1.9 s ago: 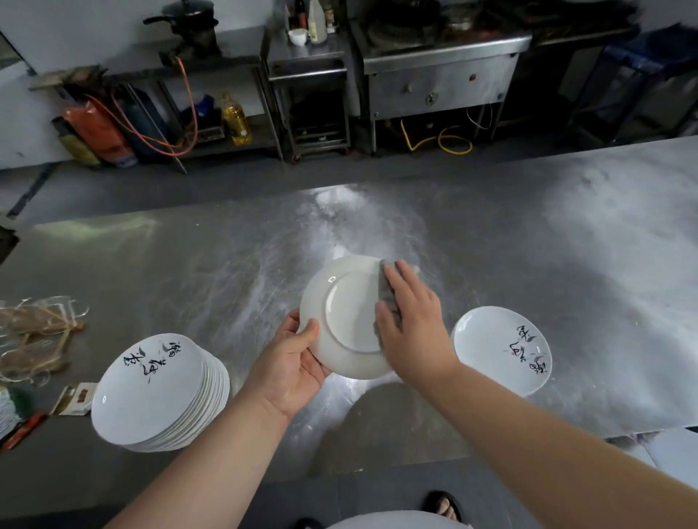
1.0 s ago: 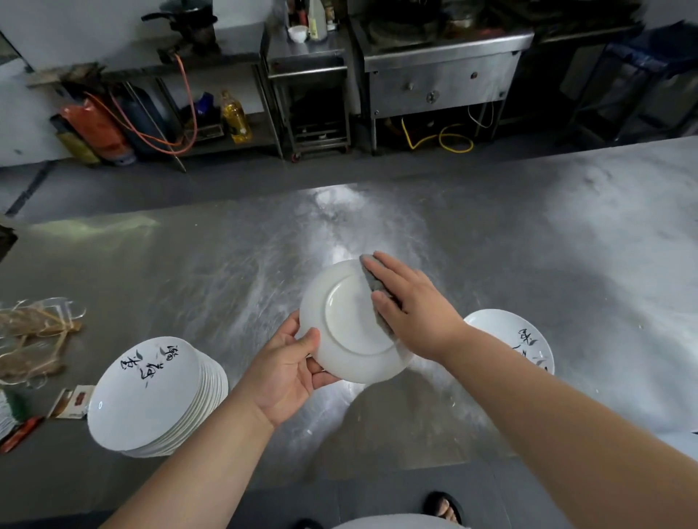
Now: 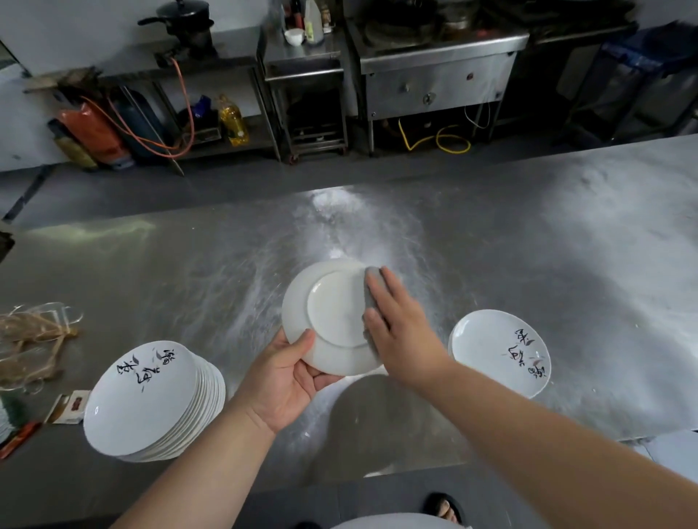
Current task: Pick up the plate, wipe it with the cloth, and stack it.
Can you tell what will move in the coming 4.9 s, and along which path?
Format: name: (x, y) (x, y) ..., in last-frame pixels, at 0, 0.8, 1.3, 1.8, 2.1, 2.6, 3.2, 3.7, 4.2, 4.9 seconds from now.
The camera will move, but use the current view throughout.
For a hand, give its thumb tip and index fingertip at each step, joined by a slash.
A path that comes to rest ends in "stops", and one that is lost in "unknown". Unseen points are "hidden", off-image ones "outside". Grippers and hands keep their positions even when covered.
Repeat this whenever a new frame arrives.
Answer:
grey cloth: (372, 297) (378, 287) (390, 310) (524, 360) (580, 389) (581, 375) (558, 375) (575, 346) (346, 321) (189, 375)
white plate with black calligraphy: (340, 316) (336, 305) (371, 288) (444, 334) (499, 350) (513, 352) (498, 351) stops
white plate with black calligraphy: (140, 398) (140, 398) (140, 398) (140, 398) (140, 398) (140, 398) (140, 398) (140, 398) (140, 398) (163, 392)
left hand: (315, 333)/(327, 310) (303, 313)/(315, 298) (348, 308)/(365, 299) (406, 332)/(417, 329) (460, 331)/(453, 353) (465, 333)/(469, 324) (457, 328)/(452, 324) (458, 323)/(443, 318) (267, 331)/(257, 332) (90, 409)/(79, 413)
right hand: (370, 308)/(370, 272) (375, 298)/(376, 261) (374, 331)/(399, 288) (514, 328)/(516, 351) (559, 358)/(557, 375) (560, 353)/(559, 341) (541, 348)/(547, 341) (552, 339)/(574, 346) (330, 328)/(345, 328) (179, 375)/(193, 372)

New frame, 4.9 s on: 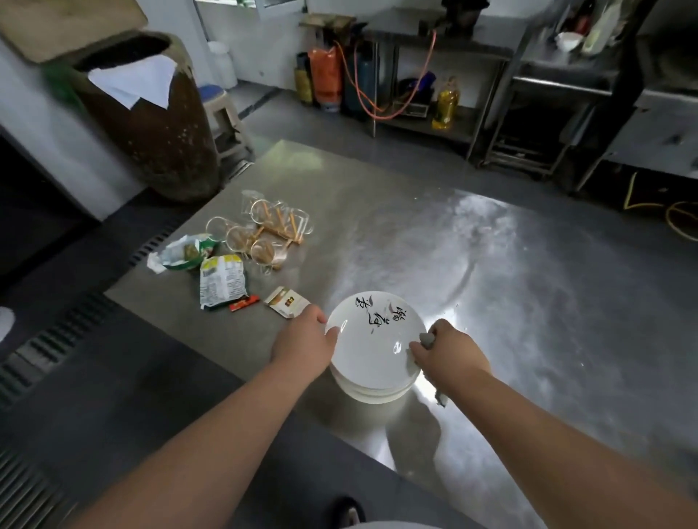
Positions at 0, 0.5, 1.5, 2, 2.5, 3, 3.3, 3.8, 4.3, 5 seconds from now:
grey cloth: (428, 347) (451, 366) (660, 509) (641, 451) (601, 434) (604, 450) (617, 444) (628, 475) (596, 420) (614, 428)
white plate with black calligraphy: (375, 339) (395, 332) (565, 466) (567, 464) (555, 468) (564, 467) (559, 465) (562, 467) (557, 467) (554, 461)
left hand: (337, 324)/(326, 322) (355, 316)/(346, 314) (534, 441)/(526, 421) (534, 448)/(517, 415) (533, 463)/(531, 413) (535, 463)/(529, 412) stops
right hand: (420, 341)/(430, 345) (446, 351)/(451, 349) (643, 500)/(655, 503) (636, 459)/(638, 438) (577, 465)/(570, 423) (556, 498)/(553, 444) (583, 485)/(576, 433) outside/(571, 471) (565, 465)/(562, 416) (586, 464)/(594, 421)

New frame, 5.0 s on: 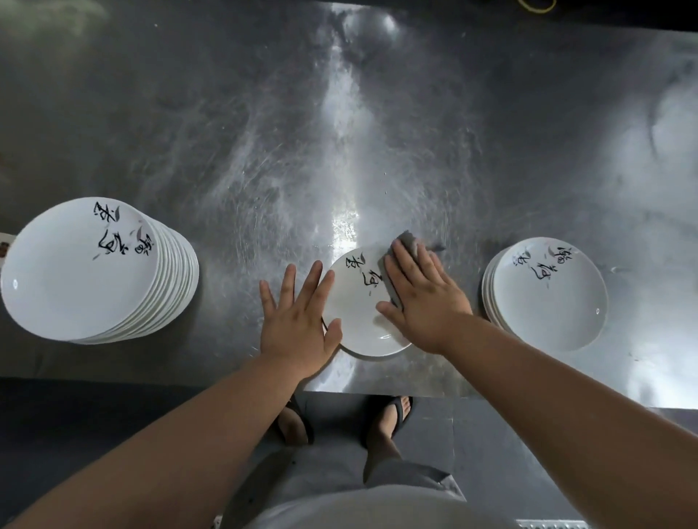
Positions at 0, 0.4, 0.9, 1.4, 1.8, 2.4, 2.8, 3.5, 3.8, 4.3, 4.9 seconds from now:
grey cloth: (404, 253) (404, 258) (424, 290) (436, 300) (435, 280) (440, 311) (447, 298) (431, 339) (446, 344) (452, 327) (377, 269)
white plate with black calligraphy: (371, 301) (374, 311) (365, 304) (367, 303) (370, 306) (374, 302) (375, 310) (377, 303) (378, 304) (378, 285) (370, 264)
left hand: (337, 317)/(326, 270) (355, 337)/(343, 277) (368, 336)/(352, 274) (380, 334)/(350, 284) (361, 335)/(360, 284) (373, 331)/(357, 283) (364, 347)/(359, 303) (368, 339)/(357, 296) (329, 295)/(309, 283) (328, 260)/(323, 251) (327, 252)/(335, 242)
right hand: (378, 300)/(390, 252) (385, 300)/(383, 259) (389, 326)/(402, 282) (387, 327)/(408, 281) (385, 316)/(402, 269) (394, 348)/(412, 300) (389, 328)/(412, 281) (419, 369)/(406, 334) (444, 298)/(440, 313) (451, 264)/(444, 285) (325, 351)/(340, 268)

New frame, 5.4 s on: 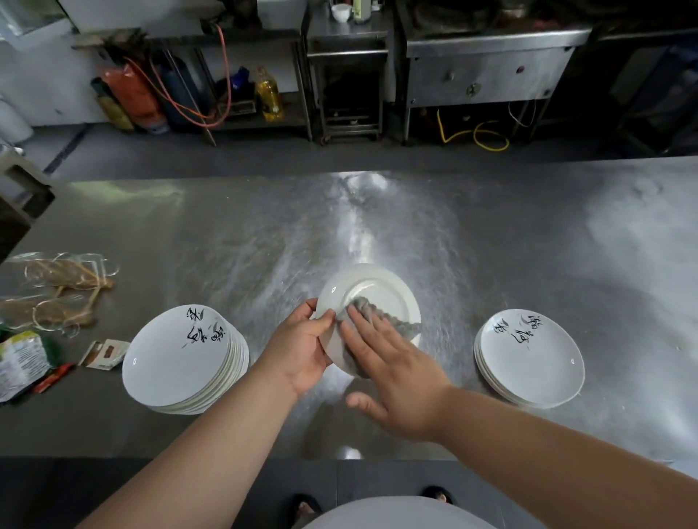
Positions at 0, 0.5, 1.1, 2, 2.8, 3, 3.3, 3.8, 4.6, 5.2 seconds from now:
grey cloth: (376, 322) (380, 293) (393, 297) (378, 268) (400, 267) (418, 283) (421, 285) (430, 286) (436, 263) (422, 284)
white plate with black calligraphy: (369, 320) (367, 309) (366, 295) (394, 323) (391, 322) (391, 321) (372, 282) (384, 263) (377, 258) (372, 275)
left hand: (335, 313)/(340, 302) (335, 306)/(337, 291) (333, 292)/(333, 282) (371, 302)/(374, 288) (363, 304)/(366, 290) (366, 312)/(362, 295) (339, 277)/(341, 261) (355, 274)/(360, 254) (361, 251)/(383, 247) (352, 265)/(362, 255)
right hand: (343, 392)/(348, 321) (361, 342)/(377, 282) (377, 325)/(391, 281) (376, 285)/(365, 255) (405, 255)/(400, 255) (428, 276)/(427, 251) (422, 297)/(433, 249) (420, 299)/(448, 250) (426, 267)/(457, 222) (408, 293)/(439, 246)

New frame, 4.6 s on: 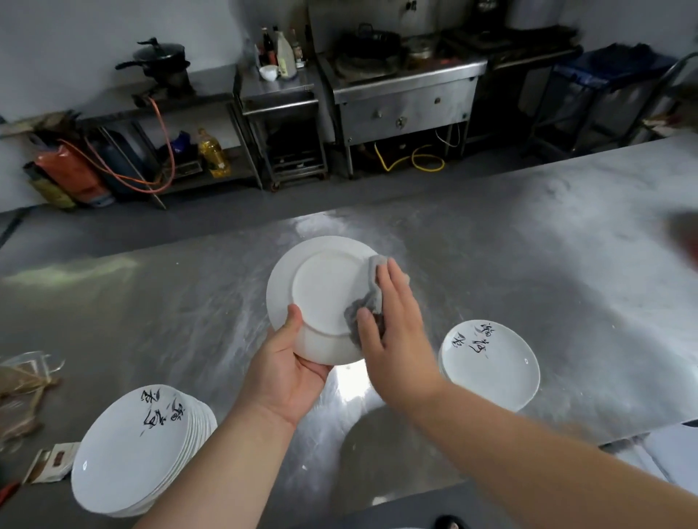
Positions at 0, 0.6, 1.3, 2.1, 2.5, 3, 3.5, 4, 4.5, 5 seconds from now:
grey cloth: (371, 301) (364, 323) (385, 275) (573, 375) (576, 357) (561, 381) (537, 368) (425, 338) (195, 405) (186, 413)
white plate with black calligraphy: (328, 300) (327, 316) (351, 270) (494, 337) (515, 325) (498, 357) (488, 358) stops
left hand: (299, 304)/(322, 294) (295, 318)/(307, 304) (325, 281)/(346, 277) (464, 322)/(469, 321) (460, 310)/(479, 337) (457, 341)/(448, 339) (451, 343)/(437, 337) (335, 350)/(324, 349) (73, 457)/(58, 462) (73, 471)/(69, 487)
right hand: (362, 308)/(382, 260) (352, 334)/(373, 284) (374, 287)/(392, 258) (548, 330)/(548, 356) (564, 315)/(558, 338) (548, 364)/(542, 351) (533, 364)/(532, 355) (415, 341)/(422, 338) (182, 417)/(194, 414) (181, 418)/(193, 417)

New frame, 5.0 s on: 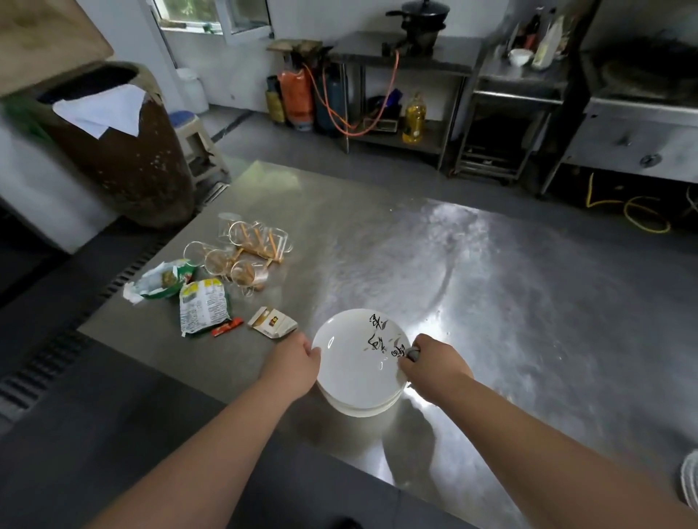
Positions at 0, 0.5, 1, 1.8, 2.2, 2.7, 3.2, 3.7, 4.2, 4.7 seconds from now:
grey cloth: (412, 354) (516, 385) (641, 475) (581, 450) (581, 450) (571, 480) (574, 481) (573, 439) (597, 478) (590, 493)
white plate with black calligraphy: (361, 358) (449, 355) (559, 458) (558, 466) (556, 465) (556, 467) (552, 463) (550, 462) (550, 462) (549, 456)
left hand: (315, 345)/(309, 356) (399, 340)/(407, 330) (509, 443)/(515, 427) (508, 458)/(497, 413) (506, 457)/(497, 412) (502, 457)/(499, 413) (499, 458)/(495, 412) (500, 458)/(493, 411) (500, 458)/(494, 409) (505, 467)/(497, 416)
right hand: (407, 356)/(416, 362) (504, 373)/(507, 375) (636, 479)/(638, 464) (538, 470)/(532, 422) (554, 463)/(539, 420) (555, 512)/(543, 465) outside/(560, 486) (564, 460)/(555, 416) (577, 495)/(587, 449) (570, 522)/(580, 474)

